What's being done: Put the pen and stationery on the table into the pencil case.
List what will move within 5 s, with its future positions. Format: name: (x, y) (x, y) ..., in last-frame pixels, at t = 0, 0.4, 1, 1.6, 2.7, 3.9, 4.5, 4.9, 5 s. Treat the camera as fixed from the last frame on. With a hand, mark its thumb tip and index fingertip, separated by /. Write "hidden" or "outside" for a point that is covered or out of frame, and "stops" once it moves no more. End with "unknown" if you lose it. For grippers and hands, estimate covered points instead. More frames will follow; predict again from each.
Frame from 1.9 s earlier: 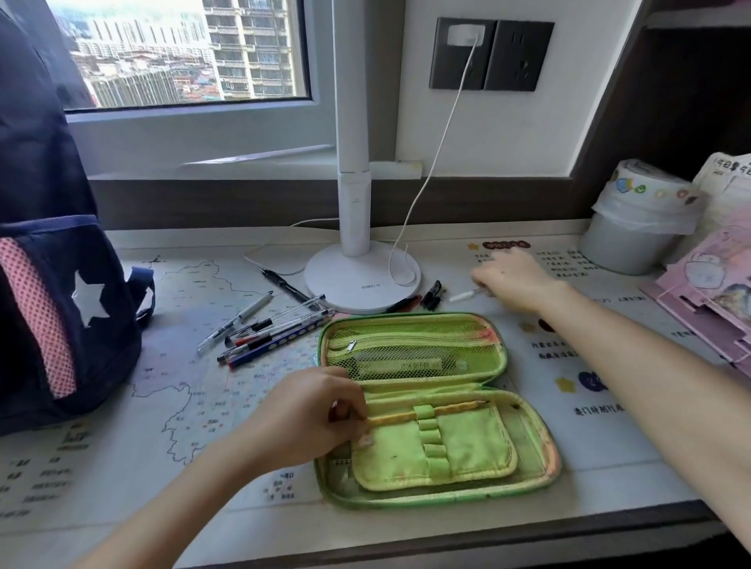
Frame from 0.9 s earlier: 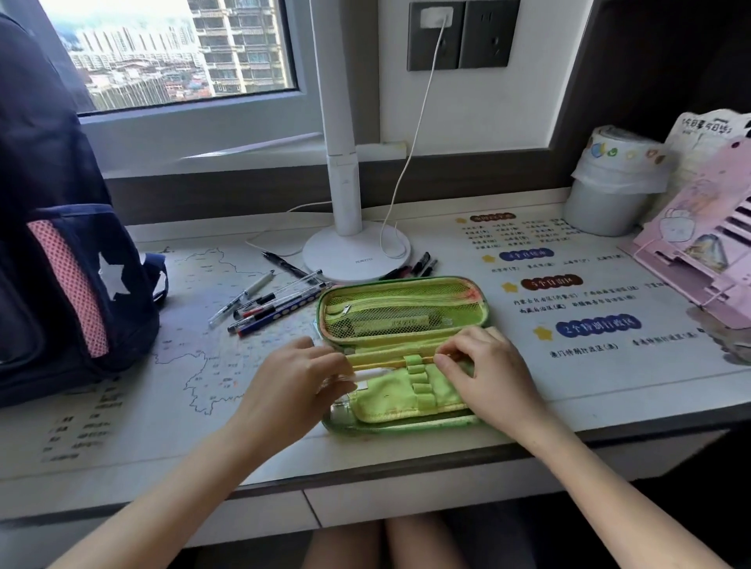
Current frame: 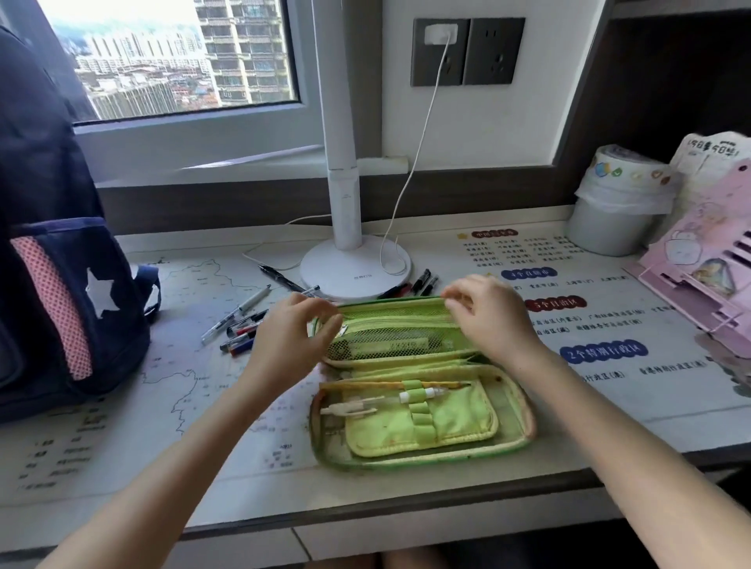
clear pen with black grip: (428, 287) (434, 288) (403, 292) (346, 408) (400, 410) stops
clear pen with black grip: (420, 283) (420, 283) (420, 283) (420, 283) (415, 284) (374, 312) (367, 422) (381, 421) (393, 424)
left hand: (343, 314)/(341, 312) (323, 298)/(329, 294) (389, 301)/(397, 291) (332, 416)/(338, 407) (263, 303)/(267, 303) (379, 301)/(393, 302) (361, 433)/(357, 438) (405, 432)/(397, 411) (364, 383)/(356, 373)
right hand: (448, 299)/(439, 293) (432, 297)/(429, 289) (403, 338)/(394, 342) (458, 369)/(454, 371) (416, 275)/(407, 271) (362, 356)/(356, 353) (438, 390)/(449, 379) (452, 378)/(449, 378) (445, 360)/(440, 359)

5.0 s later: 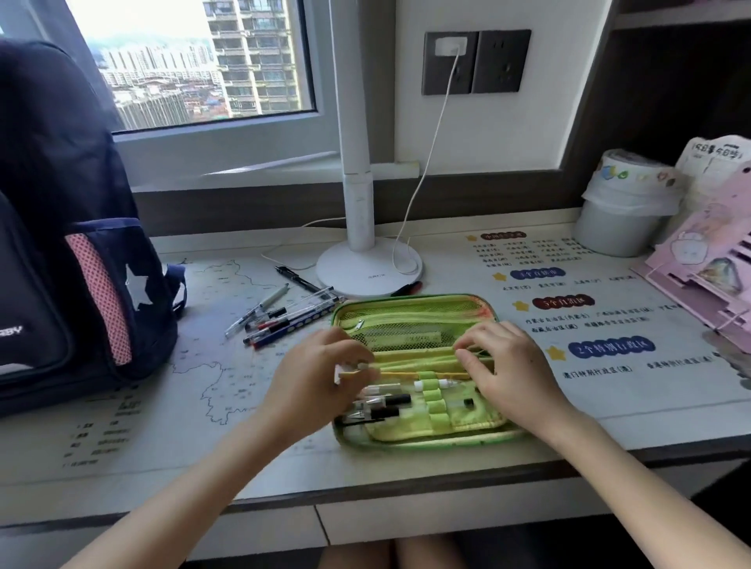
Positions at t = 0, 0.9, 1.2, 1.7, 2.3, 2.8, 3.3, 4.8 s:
clear pen with black grip: (290, 307) (331, 329) (361, 423) (420, 419) (414, 423) stops
white pen with clear cap: (257, 310) (257, 310) (257, 310) (257, 310) (257, 310) (257, 310) (262, 304) (439, 437)
bunch of blue and red pens: (290, 324) (290, 324) (290, 324) (290, 324) (290, 324) (290, 324) (280, 321) (469, 274)
left hand: (383, 370)/(374, 362) (309, 336)/(315, 333) (335, 425)/(337, 430) (426, 418)/(418, 381) (399, 395)/(395, 351) (332, 337)/(335, 317) (256, 316)/(251, 315) (407, 426)/(409, 421)
right hand: (458, 352)/(453, 350) (471, 351)/(467, 347) (474, 370)/(470, 368) (479, 358)/(467, 348) (468, 378)/(467, 342) (469, 329)/(457, 312) (296, 323)/(286, 299) (475, 280)/(484, 295)

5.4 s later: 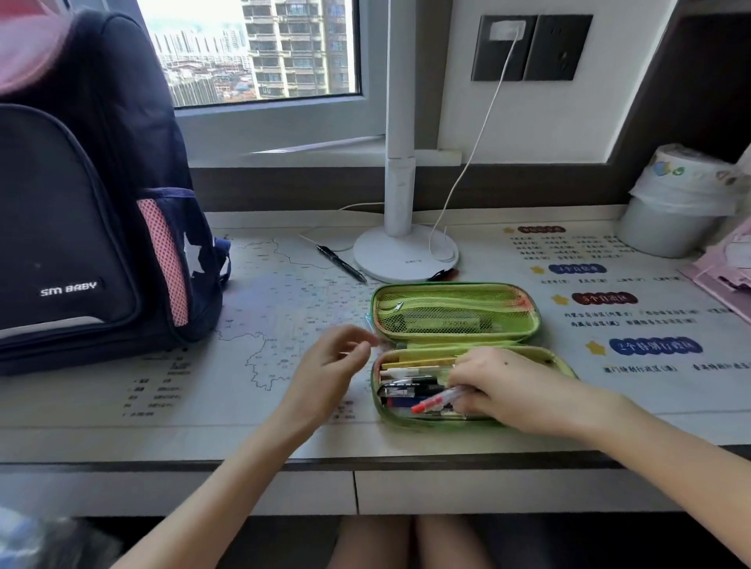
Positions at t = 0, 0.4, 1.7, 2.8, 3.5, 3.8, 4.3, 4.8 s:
green pencil case: (462, 353) (462, 353) (462, 353) (462, 353) (462, 353) (462, 353) (475, 361) (472, 375)
black pen: (343, 264) (343, 264) (348, 270) (472, 353) (443, 352) stops
bunch of black and red pens: (442, 276) (442, 276) (445, 277) (534, 300) (447, 380) stops
pink and blue eraser: hidden hidden (370, 331) hidden hidden hidden hidden (390, 325)
left hand: (373, 343)/(381, 345) (396, 344)/(405, 319) (334, 263)/(349, 262) (470, 343)/(464, 343) (395, 337)/(406, 343) (368, 297)/(361, 293) (363, 275)/(381, 274) (406, 330)/(401, 302)
right hand: (445, 399)/(460, 402) (446, 375)/(449, 368) (448, 284)/(443, 277) (549, 317)/(539, 298) (467, 379)/(476, 378) (483, 402)/(483, 374) (457, 299)/(444, 256) (488, 361)/(448, 323)

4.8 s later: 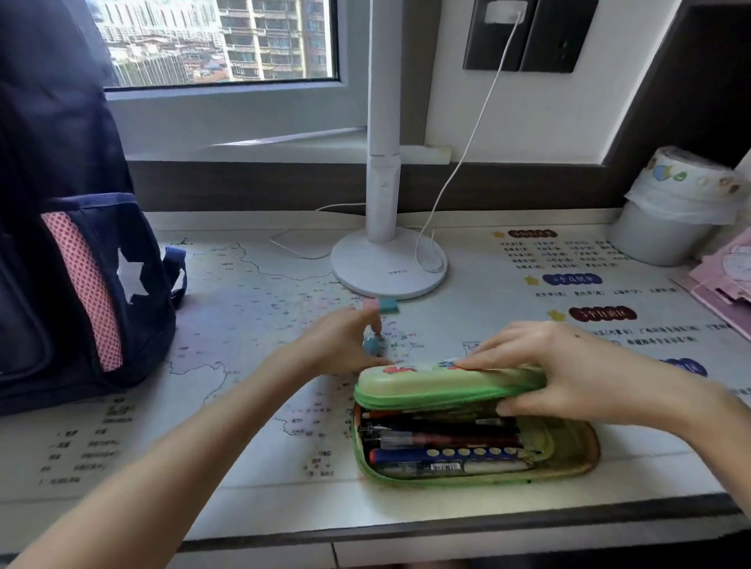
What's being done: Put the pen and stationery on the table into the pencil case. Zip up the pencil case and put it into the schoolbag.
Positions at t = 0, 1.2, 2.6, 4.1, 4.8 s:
green pencil case: (469, 417) (465, 394) (465, 394) (450, 398) (452, 398)
pink and blue eraser: (373, 345) (446, 289) (552, 428) hidden hidden
left hand: (392, 357)/(385, 322) (458, 306)/(459, 297) (458, 316)/(473, 305) (352, 351)/(370, 343) (342, 355)/(343, 363)
right hand: (490, 408)/(444, 363) (481, 324)/(463, 289) (540, 330)/(539, 303) (440, 475)/(417, 352) (434, 456)/(424, 359)

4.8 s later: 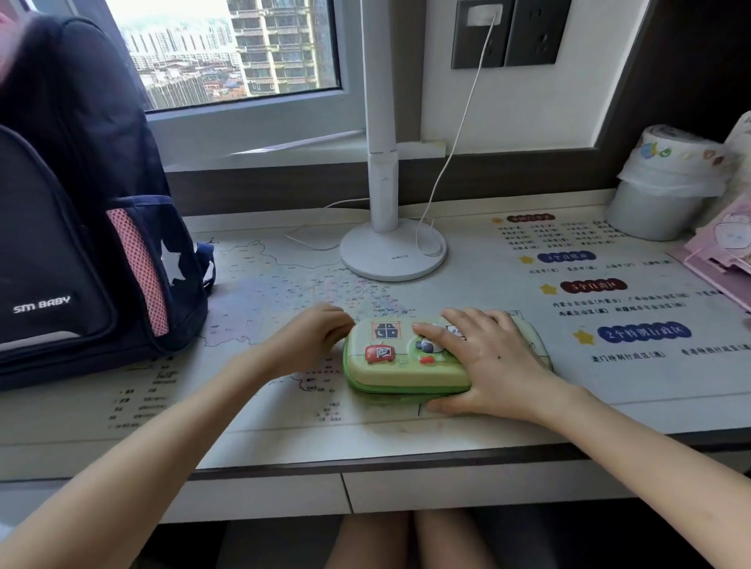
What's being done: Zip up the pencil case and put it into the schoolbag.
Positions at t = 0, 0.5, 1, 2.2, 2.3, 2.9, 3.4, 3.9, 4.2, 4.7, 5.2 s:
green pencil case: (441, 354) (439, 358) (447, 362) (453, 348) (454, 347) (497, 324) (540, 302) stops
navy and pink schoolbag: (87, 217) (87, 217) (87, 217) (87, 217) (87, 217) (87, 217) (87, 217) outside outside (105, 289) (233, 319)
left hand: (349, 325)/(350, 334) (393, 406)/(380, 434) (380, 389)/(398, 315) (392, 399)/(427, 305) (392, 400)/(428, 307) (345, 332)/(353, 277) (69, 165)/outside outside outside (36, 138)/(28, 102) (193, 297)/(225, 256)
right hand: (426, 402)/(418, 324) (413, 401)/(406, 320) (413, 411)/(450, 423) (509, 309)/(508, 312) (492, 303)/(489, 306) (473, 341)/(485, 276) (175, 187)/(211, 171) (22, 65)/outside (26, 80)/(21, 94) (135, 99)/(152, 87) (255, 319)/(276, 326)

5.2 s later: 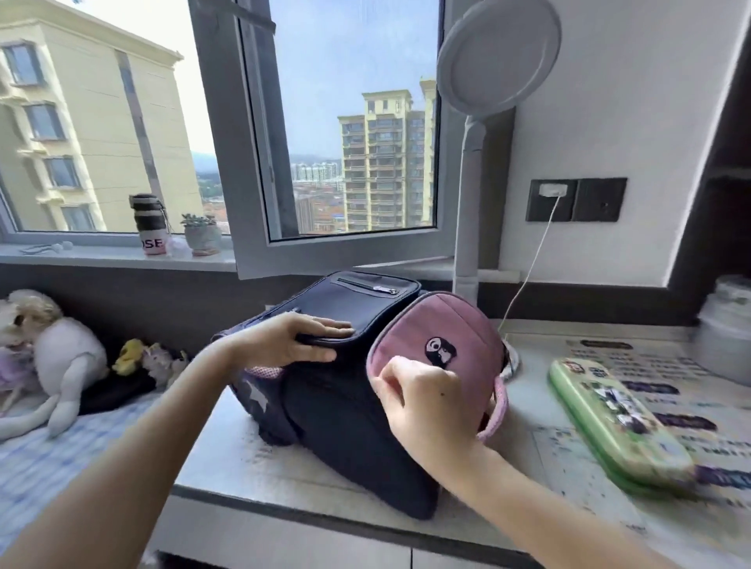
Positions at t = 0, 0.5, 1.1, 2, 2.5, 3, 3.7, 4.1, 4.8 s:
green pencil case: (617, 422) (617, 422) (617, 422) (617, 422) (617, 422) (617, 422) (617, 422) (615, 404) (617, 397)
navy and pink schoolbag: (364, 381) (368, 381) (365, 386) (349, 385) (344, 379) (357, 380) (375, 385) (376, 380) (357, 390)
left hand: (345, 362)/(360, 340) (319, 335)/(324, 335) (394, 346)/(397, 309) (357, 317)/(366, 316) (345, 380)/(339, 347) (355, 384)/(349, 332) (386, 355)/(387, 300) (366, 305)/(366, 291) (325, 303)/(333, 280)
right hand: (374, 385)/(389, 392) (507, 364)/(478, 357) (520, 358)/(517, 362) (375, 342)/(385, 351) (370, 423)/(377, 444) (409, 535)/(409, 536) (563, 548)/(558, 522) (648, 428)/(644, 412) (596, 417)/(626, 389)

